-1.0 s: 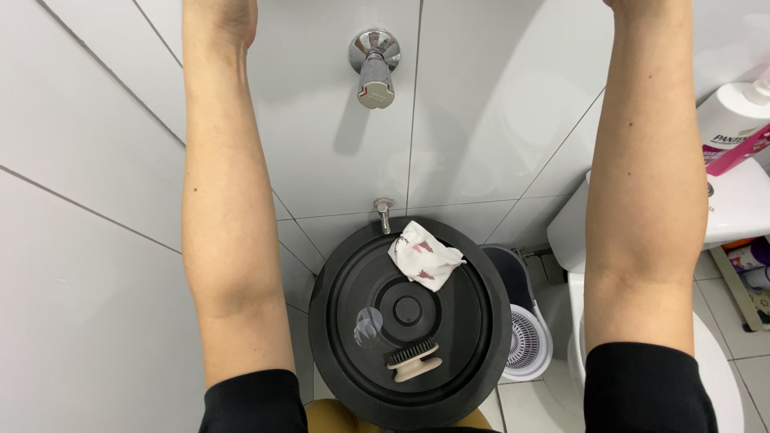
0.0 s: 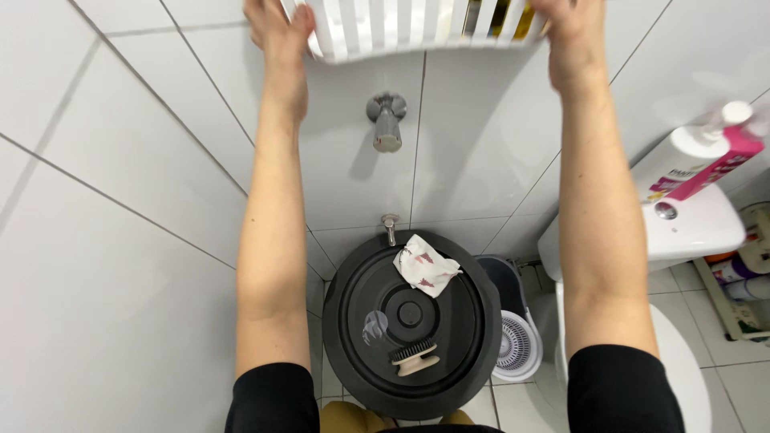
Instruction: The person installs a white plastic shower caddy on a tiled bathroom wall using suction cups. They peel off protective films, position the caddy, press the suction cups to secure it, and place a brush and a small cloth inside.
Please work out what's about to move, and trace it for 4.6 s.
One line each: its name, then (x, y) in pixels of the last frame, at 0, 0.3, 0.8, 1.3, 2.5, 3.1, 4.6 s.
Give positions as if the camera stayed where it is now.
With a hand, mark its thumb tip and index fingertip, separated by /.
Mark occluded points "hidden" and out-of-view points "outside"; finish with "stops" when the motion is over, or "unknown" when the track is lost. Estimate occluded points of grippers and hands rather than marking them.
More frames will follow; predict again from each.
white plastic shower caddy with suction cups: (421, 18) outside outside outside outside outside outside
yellow sachet: (498, 17) outside (500, 0) (507, 0) outside stops
left hand: (306, 20)/outside (316, 35)/outside (320, 36)/(294, 4) (322, 38)/(300, 5) outside outside outside

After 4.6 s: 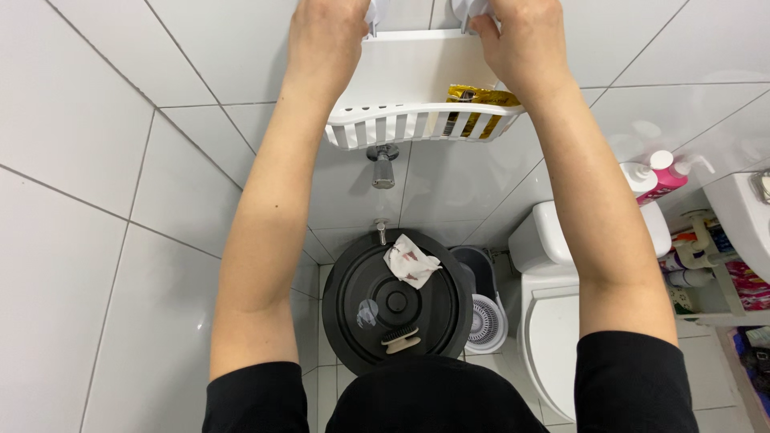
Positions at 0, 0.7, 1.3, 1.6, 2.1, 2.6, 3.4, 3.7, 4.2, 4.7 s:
left hand: (353, 20)/(359, 2) (355, 21)/outside (354, 22)/outside (355, 23)/outside (363, 20)/outside (347, 18)/outside (357, 24)/(362, 3) stops
right hand: (482, 20)/(487, 8) (483, 21)/outside (467, 16)/(490, 6) (484, 18)/outside (474, 6)/outside (467, 14)/outside outside (480, 16)/outside stops

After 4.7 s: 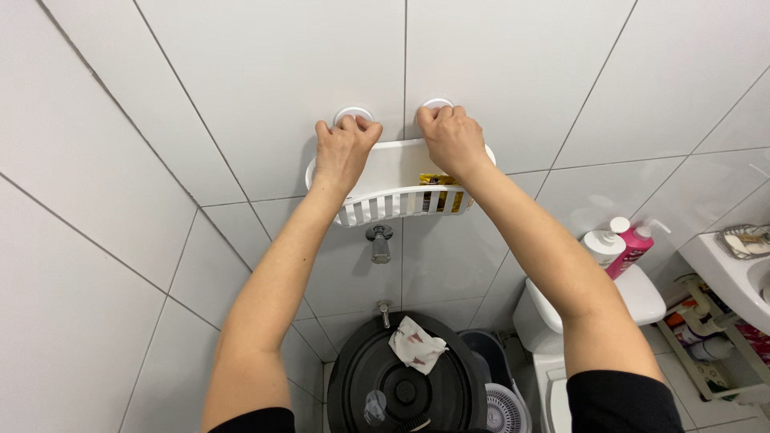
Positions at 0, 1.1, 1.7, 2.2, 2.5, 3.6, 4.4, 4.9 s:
left hand: (347, 134)/(359, 123) (401, 394)/(392, 378) outside/(389, 428) outside/(388, 422) (402, 411)/(397, 398) (362, 127)/(352, 119) (357, 133)/(366, 122) (359, 128)/(357, 117)
right hand: (441, 130)/(436, 119) (443, 375)/(451, 352) (431, 429)/(436, 407) (426, 422)/(429, 403) (435, 393)/(439, 374) (439, 123)/(437, 117) (430, 116)/(443, 114) (427, 116)/(438, 113)

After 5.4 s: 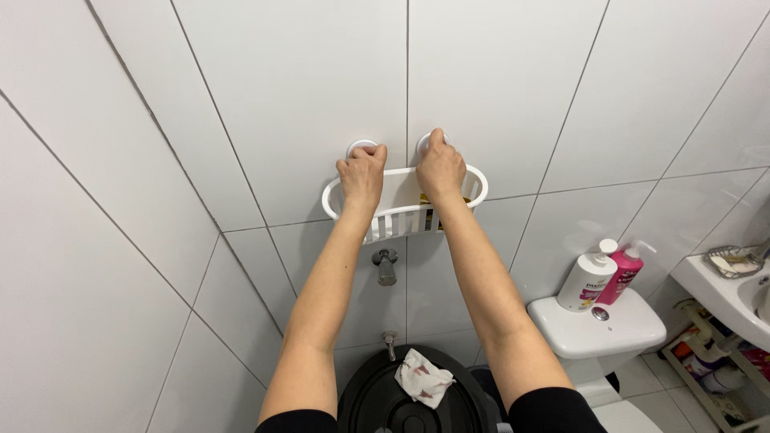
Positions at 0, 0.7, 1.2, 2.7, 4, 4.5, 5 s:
left hand: (364, 163)/(368, 152) (363, 162)/(369, 152) (362, 163)/(369, 153) (364, 163)/(370, 151) (363, 164)/(369, 153) (364, 162)/(373, 158) (333, 297)/(329, 286)
right hand: (426, 149)/(434, 147) (428, 148)/(437, 145) (428, 147)/(439, 143) (437, 161)/(435, 148) (426, 152)/(434, 148) (426, 154)/(434, 147) unknown

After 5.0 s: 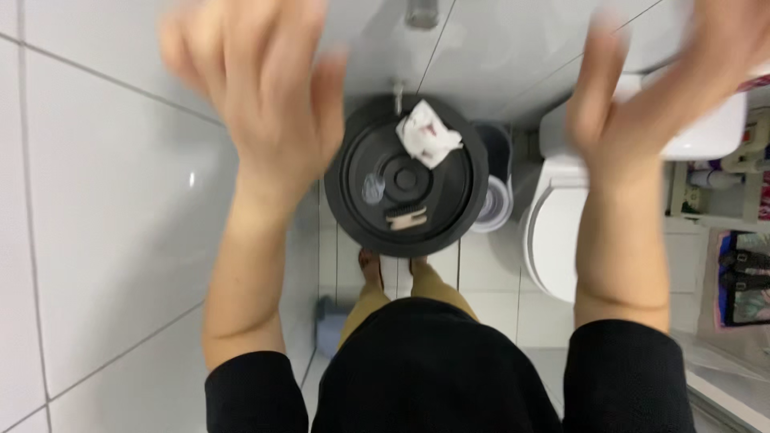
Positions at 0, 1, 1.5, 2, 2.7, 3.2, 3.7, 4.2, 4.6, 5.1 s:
beige scrub brush: (407, 216) (407, 215) (413, 213) (520, 79) outside outside outside outside hidden hidden
clear round protective films: (373, 189) (381, 185) (373, 201) (401, 182) (392, 185) (400, 187) (396, 189) (405, 191) (403, 216) (390, 247)
left hand: (322, 62)/(313, 42) (379, 198)/(379, 170) (379, 194)/(376, 190) (396, 168)/(396, 169) (390, 174)/(390, 174) (399, 177)/(399, 177) (395, 177)/(396, 176) (403, 180)/(402, 182) (394, 207)/(393, 203) (383, 237)/(377, 240)

